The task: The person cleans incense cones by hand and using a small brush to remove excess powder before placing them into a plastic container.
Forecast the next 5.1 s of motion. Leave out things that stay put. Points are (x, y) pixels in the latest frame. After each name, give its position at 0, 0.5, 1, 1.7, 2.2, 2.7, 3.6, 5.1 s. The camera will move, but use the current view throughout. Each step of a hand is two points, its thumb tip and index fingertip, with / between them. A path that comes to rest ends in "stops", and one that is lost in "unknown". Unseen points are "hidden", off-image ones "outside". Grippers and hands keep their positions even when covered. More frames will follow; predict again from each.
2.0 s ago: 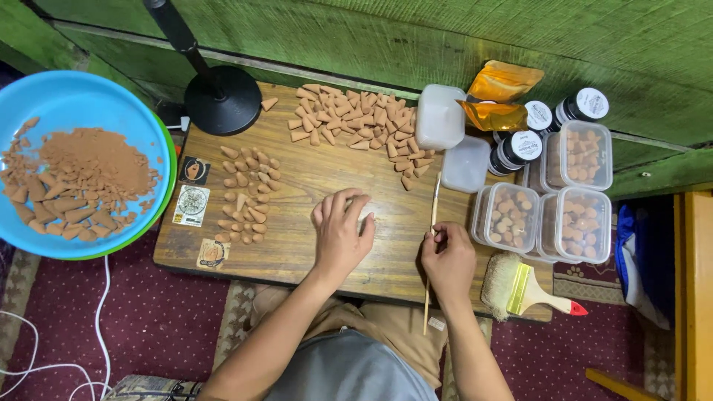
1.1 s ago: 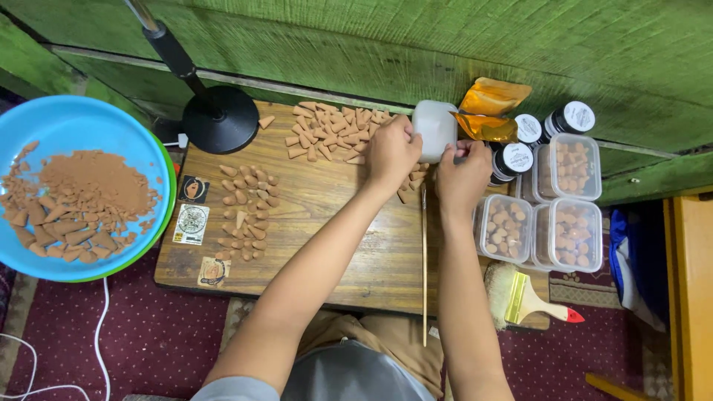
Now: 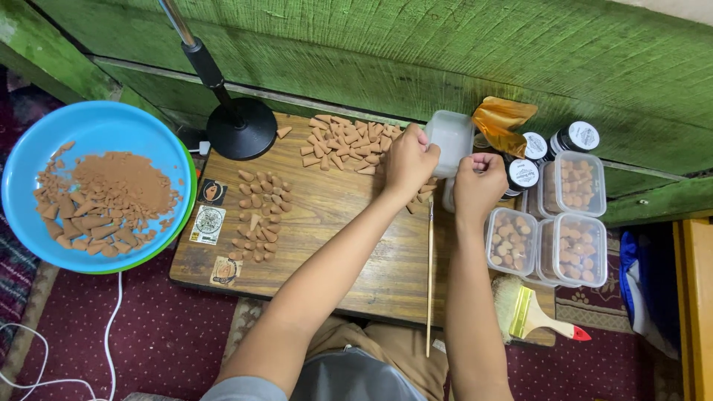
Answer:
clear plastic container: (449, 141) (446, 146) (416, 186) (367, 252) (363, 251) stops
left hand: (430, 147)/(423, 145) (429, 153)/(421, 150) (391, 179)/(397, 170) (342, 236)/(345, 223) (337, 236)/(339, 225) (317, 235)/(317, 224) (236, 214)/(229, 205) (335, 237)/(334, 225)
right hand: (472, 161)/(473, 160) (471, 163)/(473, 161) (451, 181)/(464, 171) (399, 248)/(400, 240) (394, 249)/(397, 239) (391, 230)/(399, 228) (288, 212)/(290, 204) (386, 246)/(386, 244)

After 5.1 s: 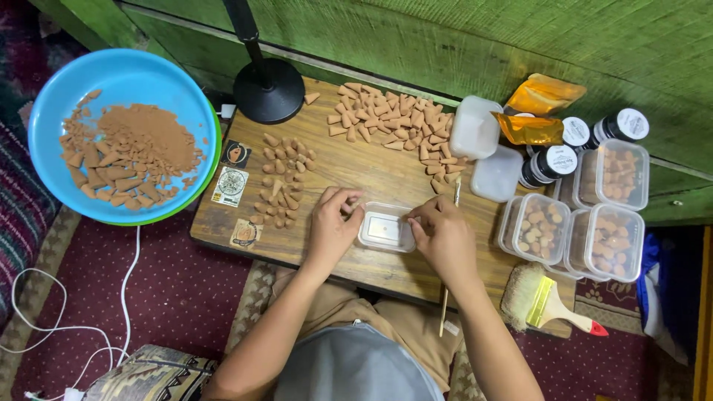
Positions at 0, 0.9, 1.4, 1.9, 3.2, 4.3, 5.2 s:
left hand: (361, 210)/(361, 198) (361, 208)/(363, 201) (363, 210)/(365, 202) (362, 209)/(364, 201) (363, 211)/(366, 202) (351, 202)/(353, 192) (257, 202)/(253, 193)
right hand: (412, 224)/(412, 221) (407, 225)/(409, 214) (407, 221)/(409, 217) (406, 219)/(411, 215) (405, 222)/(406, 214) (396, 208)/(402, 202) (298, 205)/(295, 194)

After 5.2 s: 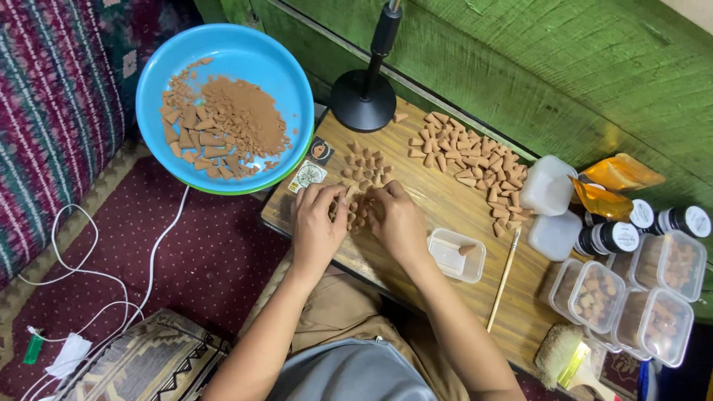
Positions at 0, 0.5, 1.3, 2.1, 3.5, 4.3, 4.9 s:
brown incense cone: hidden (371, 201) (482, 243) (494, 250) hidden hidden (468, 250)
left hand: (343, 203)/(343, 193) (346, 201)/(346, 191) (438, 225)/(446, 219) (447, 228)/(455, 223) (437, 232)/(443, 228) (437, 233)/(444, 228) (439, 229)/(446, 223)
right hand: (370, 214)/(370, 203) (375, 212)/(377, 205) (489, 241)/(492, 232) (497, 251)/(498, 241) (465, 265)/(467, 259) (465, 255)/(472, 256) (472, 257)/(483, 257)

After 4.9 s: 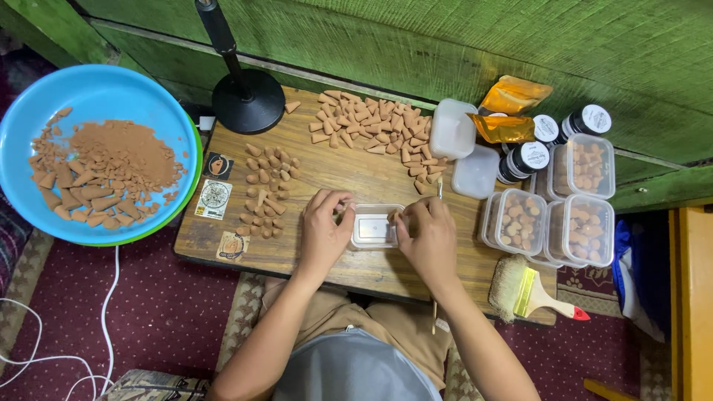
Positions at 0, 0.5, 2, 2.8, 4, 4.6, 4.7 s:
brown incense cone: hidden hidden (283, 215) (409, 214) (389, 223) stops
left hand: (350, 208)/(353, 199) (339, 207)/(339, 194) (237, 205)/(235, 196) (339, 202)/(342, 190) (351, 203)/(354, 192) stops
right hand: (399, 223)/(408, 219) (384, 214)/(395, 211) (288, 222)/(290, 218) (413, 213)/(414, 209) (392, 223)/(393, 220) (396, 235)/(396, 231) (395, 234)/(395, 231)

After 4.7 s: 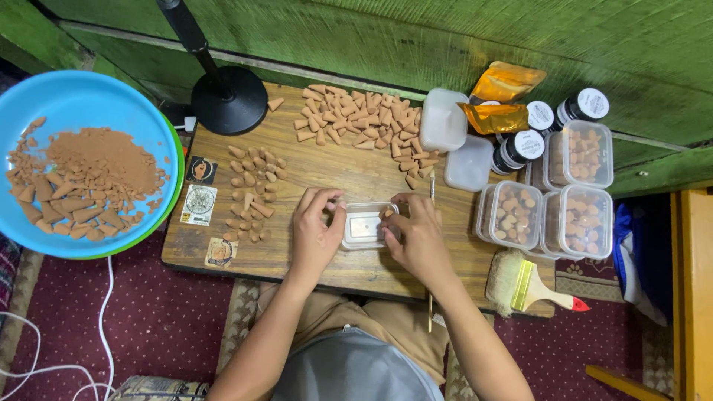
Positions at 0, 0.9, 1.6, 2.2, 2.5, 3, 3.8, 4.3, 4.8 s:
right hand: (387, 233)/(387, 230) (385, 235)/(384, 229) (370, 224)/(372, 218) (375, 226)/(373, 215) (381, 221)/(381, 211) (378, 222)/(377, 212) (382, 216)/(384, 205) (387, 221)/(388, 212) (385, 225)/(386, 219)

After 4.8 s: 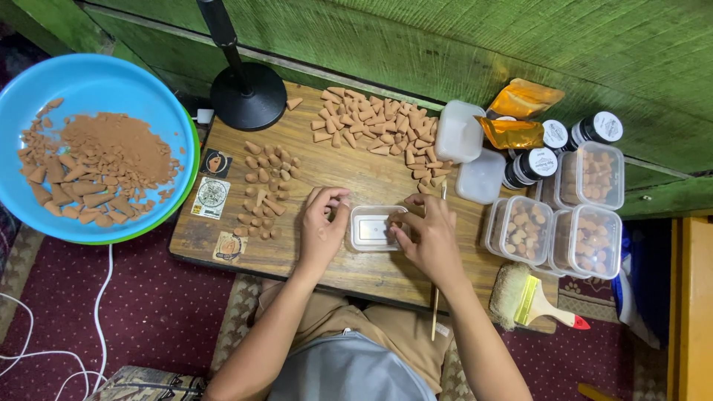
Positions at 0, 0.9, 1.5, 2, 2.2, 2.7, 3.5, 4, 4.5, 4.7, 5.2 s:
brown incense cone: hidden hidden hidden (274, 210) (279, 207) (298, 194) (407, 210) (392, 218) (383, 219) stops
left hand: (345, 205)/(348, 195) (346, 198)/(350, 187) (315, 179)/(319, 171) (224, 176)/(224, 167) (225, 177)/(224, 168) (251, 169)/(254, 159) (365, 175)/(370, 167) (357, 178)/(362, 172) stops
right hand: (396, 230)/(397, 225) (393, 226)/(397, 215) (368, 194)/(375, 178) (292, 192)/(293, 181) (285, 205)/(287, 196) (301, 196)/(304, 191) (413, 213)/(411, 205) (401, 218)/(398, 213) (390, 222)/(386, 218) stops

